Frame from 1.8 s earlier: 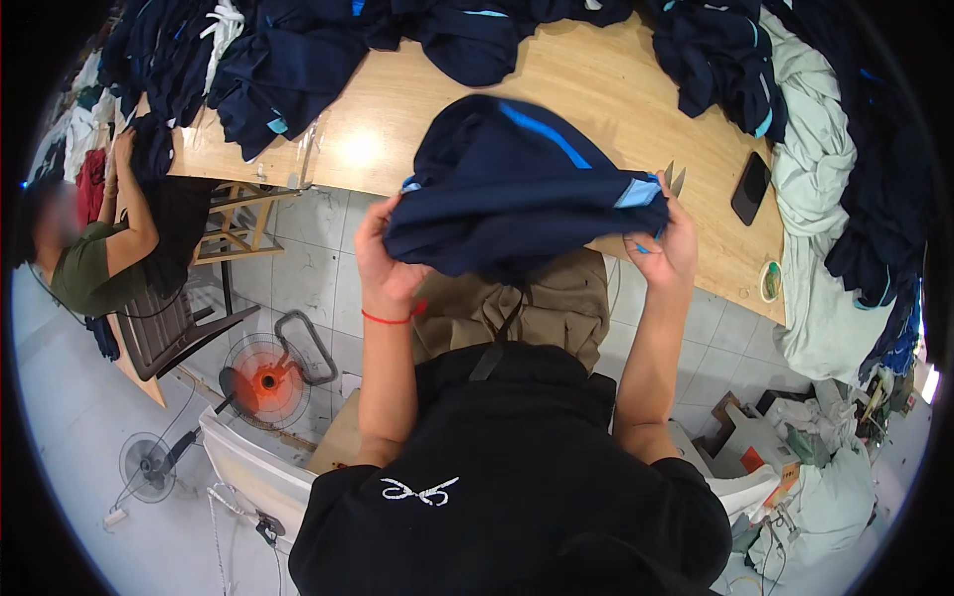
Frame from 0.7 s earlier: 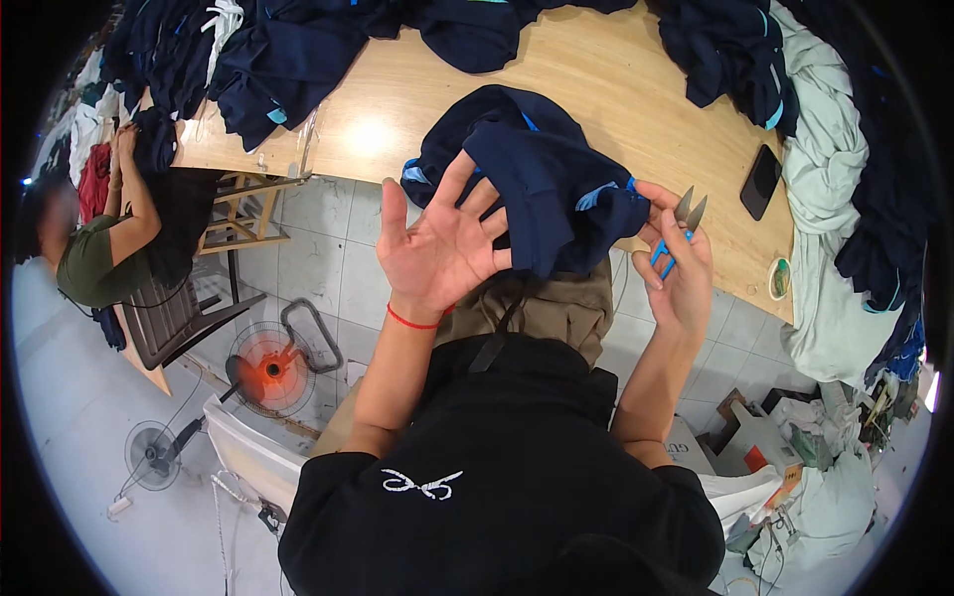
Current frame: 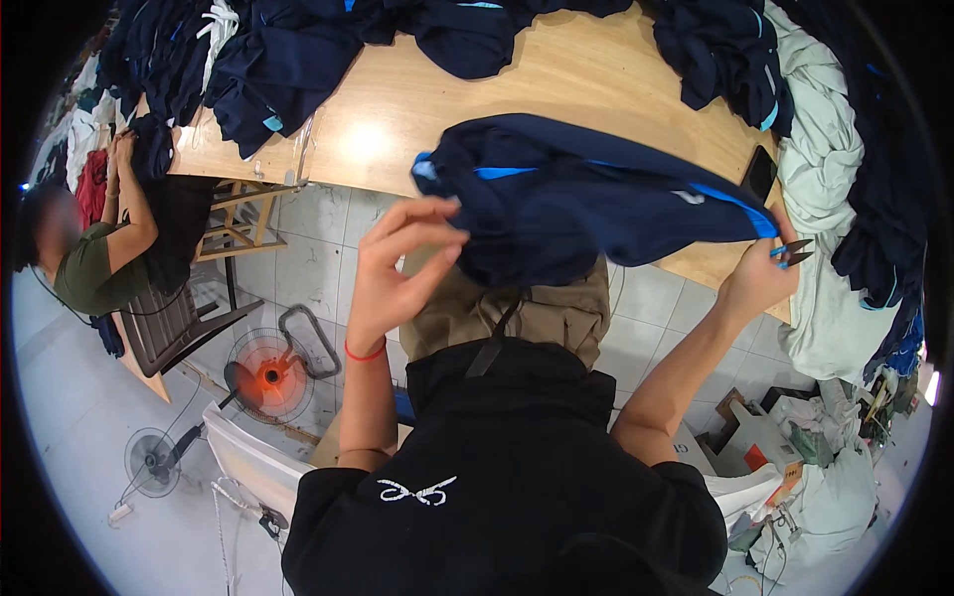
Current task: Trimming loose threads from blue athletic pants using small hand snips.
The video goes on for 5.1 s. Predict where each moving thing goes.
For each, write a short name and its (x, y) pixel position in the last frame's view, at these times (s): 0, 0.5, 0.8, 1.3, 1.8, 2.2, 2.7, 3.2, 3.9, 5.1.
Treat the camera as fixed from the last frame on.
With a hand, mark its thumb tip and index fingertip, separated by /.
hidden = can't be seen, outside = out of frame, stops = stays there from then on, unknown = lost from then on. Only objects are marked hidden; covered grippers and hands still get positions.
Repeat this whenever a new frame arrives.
navy shorts with bright blue stripes: (574, 197) (566, 197) (601, 193) (594, 190) (515, 140) (516, 151) (533, 154) (525, 166) (534, 158) (523, 164)
blue-handled thread snips: (789, 252) (631, 245) (732, 202) (672, 243) (595, 172) (625, 170) (663, 230) (644, 225) (566, 202) (575, 212)
left hand: (451, 251)/(454, 235) (455, 191)/(455, 184) (439, 357)/(453, 358) (464, 160)/(475, 134) (381, 230)/(372, 204) (355, 214)/(371, 203) (328, 142)/(366, 122) (406, 237)/(407, 156) (451, 279)/(456, 156) (366, 216)/(386, 182)
right hand: (757, 221)/(771, 204) (616, 233)/(625, 217) (716, 185)/(721, 174) (656, 226)/(667, 214) (560, 153)/(574, 134) (593, 160)/(593, 159) (633, 228)/(639, 204) (601, 226)/(629, 184) (525, 212)/(528, 171) (540, 185)/(551, 163)

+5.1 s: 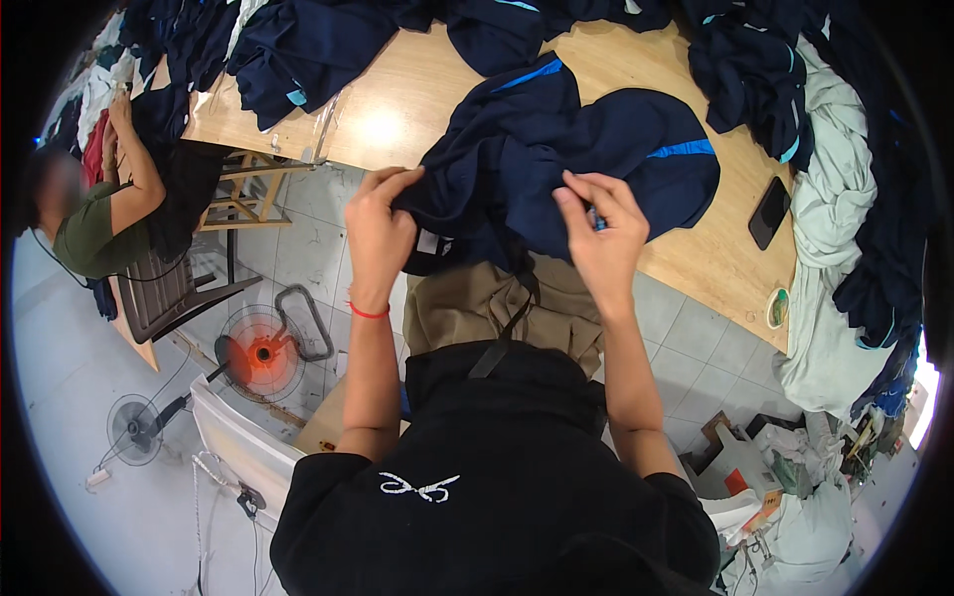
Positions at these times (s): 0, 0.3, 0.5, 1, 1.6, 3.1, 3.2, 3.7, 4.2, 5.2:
navy shorts with bright blue stripes: (552, 167) (542, 156) (569, 151) (564, 156) (535, 173) (567, 169) (565, 171) (557, 184) (575, 187) (621, 162)
blue-handled thread snips: (598, 221) (628, 205) (683, 235) (644, 275) (575, 264) (660, 237) (654, 231) (641, 214) (674, 260) (698, 286)
left hand: (385, 202)/(409, 169) (393, 121)/(349, 69) (437, 134)/(420, 128) (501, 190)/(522, 174) (452, 249)/(458, 164) (543, 252)/(544, 244) (550, 264)/(560, 255) (597, 342)/(612, 335) (504, 159)/(499, 143) (463, 195)/(477, 160)
right hand: (566, 190)/(580, 169) (588, 197)/(592, 190) (655, 222)/(656, 213) (633, 274)/(627, 266) (547, 258)/(543, 233) (635, 216)/(633, 205) (626, 211)/(623, 202) (618, 205)/(618, 199) (655, 242)/(656, 229) (676, 280)/(695, 249)

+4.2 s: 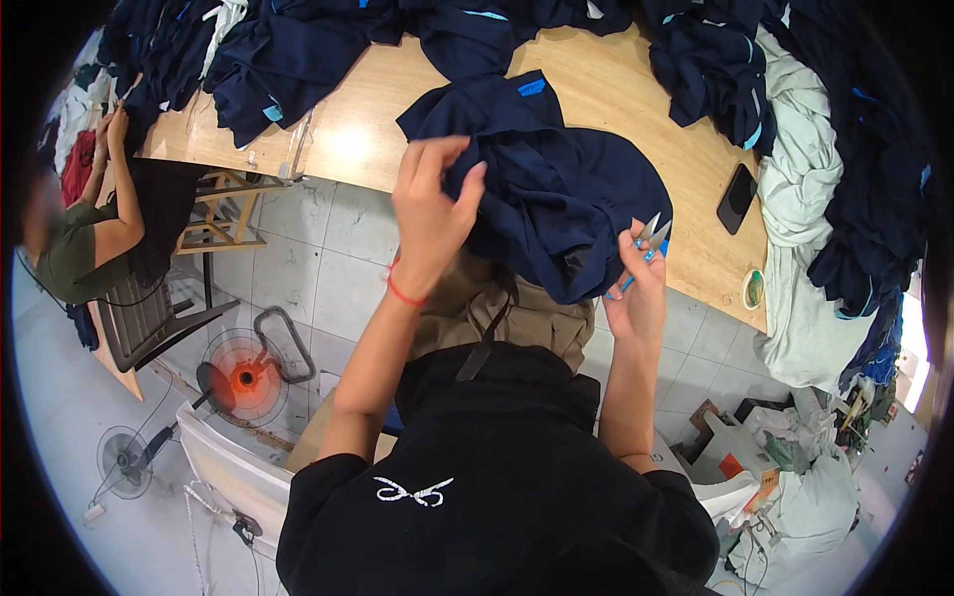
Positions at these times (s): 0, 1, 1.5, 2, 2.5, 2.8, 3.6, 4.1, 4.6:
navy shorts with bright blue stripes: (544, 186) (587, 160) (656, 154) hidden (918, 198) (918, 198) hidden hidden hidden
navy shorts with light blue trim: (470, 40) (470, 40) (470, 40) (470, 40) (470, 40) (470, 40) (449, 45) (474, 113) (550, 161)
blue-handled thread snips: (644, 249) (670, 273) (712, 141) (697, 207) (686, 245) (615, 172) (622, 176) (630, 182) (634, 189)
left hand: (474, 165)/(468, 150) (436, 203)/(448, 168) (431, 174)/(426, 129) (334, 183)/(327, 169) (435, 182)/(426, 145) (509, 37)/outside (457, 67)/(453, 81) (519, 222)/(506, 213) (584, 360)/(589, 334)
right hand: (624, 233)/(624, 221) (648, 270)/(664, 238) (695, 132)/(696, 116) unknown

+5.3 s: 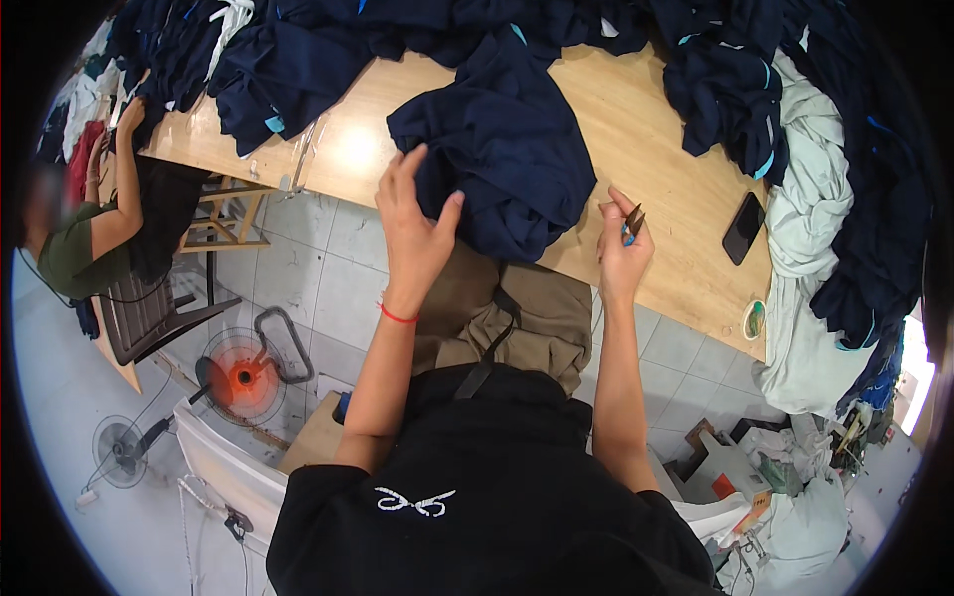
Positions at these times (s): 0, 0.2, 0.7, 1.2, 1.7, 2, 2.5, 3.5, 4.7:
navy shorts with light blue trim: (499, 149) (498, 151) (508, 162) (526, 162) (510, 168) (509, 160) (531, 163) (576, 230) (568, 255)
blue-handled thread snips: (632, 225) (594, 235) (627, 241) (563, 253) (597, 227) (612, 216) (701, 241) (674, 267) (723, 334)
left hand: (459, 199)/(426, 149) (444, 175)/(421, 148) (461, 199)/(464, 176) (461, 241)/(466, 223) (431, 219)/(421, 204) (440, 235)/(434, 207) (424, 203)/(433, 167) (627, 443)/(635, 436) (393, 197)/(414, 188)
right hand: (610, 209)/(613, 193) (560, 225)/(579, 211) (597, 233)/(609, 224) (551, 246)/(563, 227) (573, 215)/(586, 216) (602, 210)/(609, 207) (690, 226)/(695, 217) (667, 252)/(657, 235) (727, 309)/(724, 283)

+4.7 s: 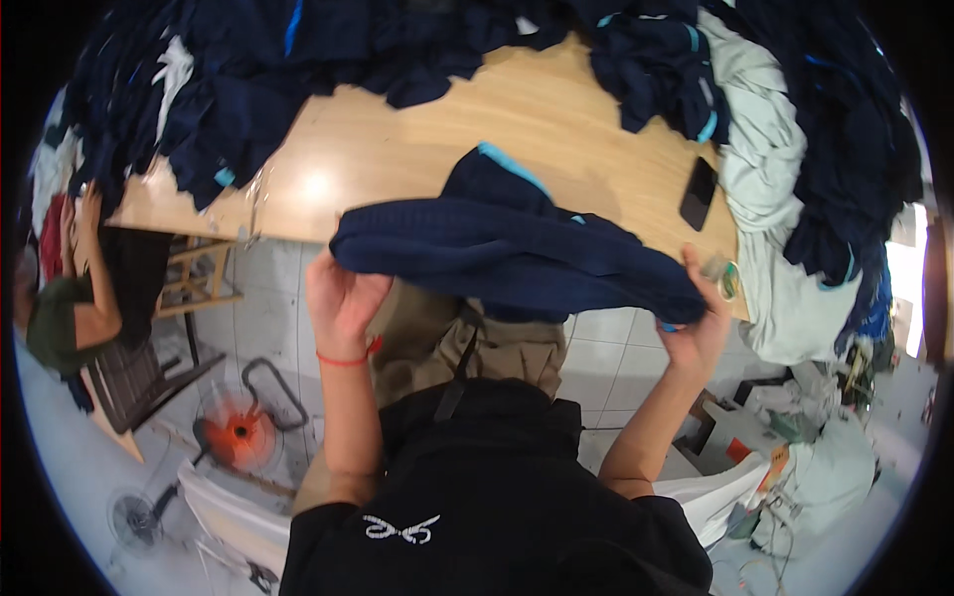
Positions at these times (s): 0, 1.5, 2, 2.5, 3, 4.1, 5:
navy shorts with light blue trim: (514, 250) (502, 240) (516, 238) (510, 262) (518, 237) (543, 231) (507, 230)
blue-handled thread snips: (693, 295) (704, 301) (710, 300) (695, 296) (671, 281) (684, 288) (547, 317)
left hand: (337, 228)/(354, 215) (290, 234)/(334, 200) (282, 237)/(327, 200) (284, 236)/(296, 230) (331, 238)/(405, 212) (507, 255)/(519, 241) (462, 274)/(446, 259)
right hand: (691, 270)/(684, 245) (731, 276)/(714, 245) (734, 276)/(715, 241) (700, 279)/(665, 245) (687, 250)/(660, 218) (662, 274)/(669, 242) (516, 288)/(518, 261)

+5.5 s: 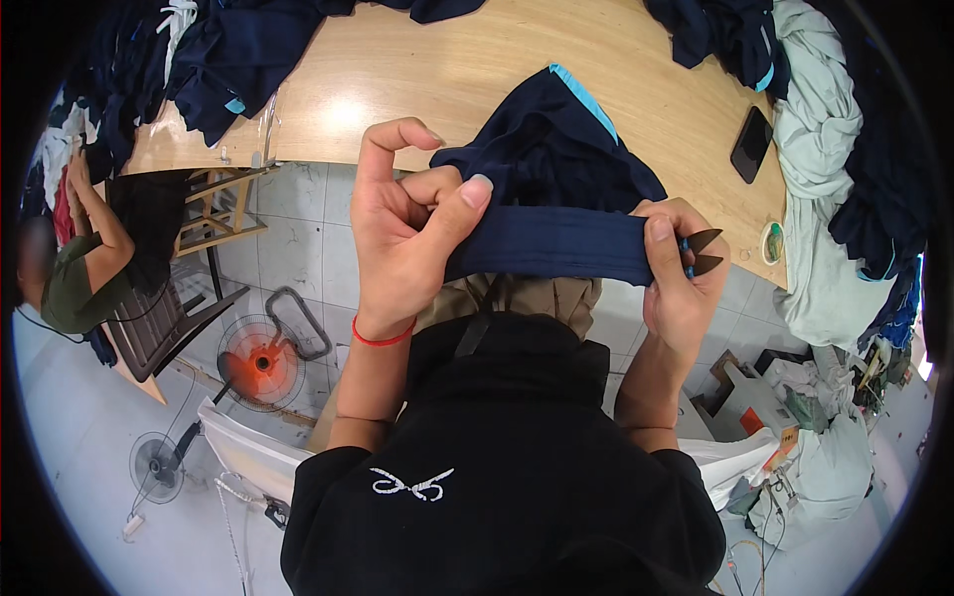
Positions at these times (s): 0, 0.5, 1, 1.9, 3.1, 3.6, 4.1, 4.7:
navy shorts with light blue trim: (549, 194) (558, 191) (540, 109) (564, 112) (552, 119) (548, 111) (538, 135) (532, 137)
blue-handled thread snips: (695, 253) (725, 268) (770, 143) (703, 208) (692, 209) (676, 210) (695, 213) (714, 220)
left hand: (479, 180)/(434, 139) (519, 248)/(501, 195) outside (554, 243)/(553, 220) (467, 206)/(454, 173) (450, 187)/(452, 168) (361, 163)/(381, 157) (373, 170)/(381, 196)
right hand: (648, 216)/(633, 227) (681, 224)/(667, 232) (760, 102)/(756, 85) (692, 183)/(699, 184) (672, 202)/(671, 190) (658, 193)/(666, 170) (692, 194)/(680, 167) (712, 200)/(707, 175)

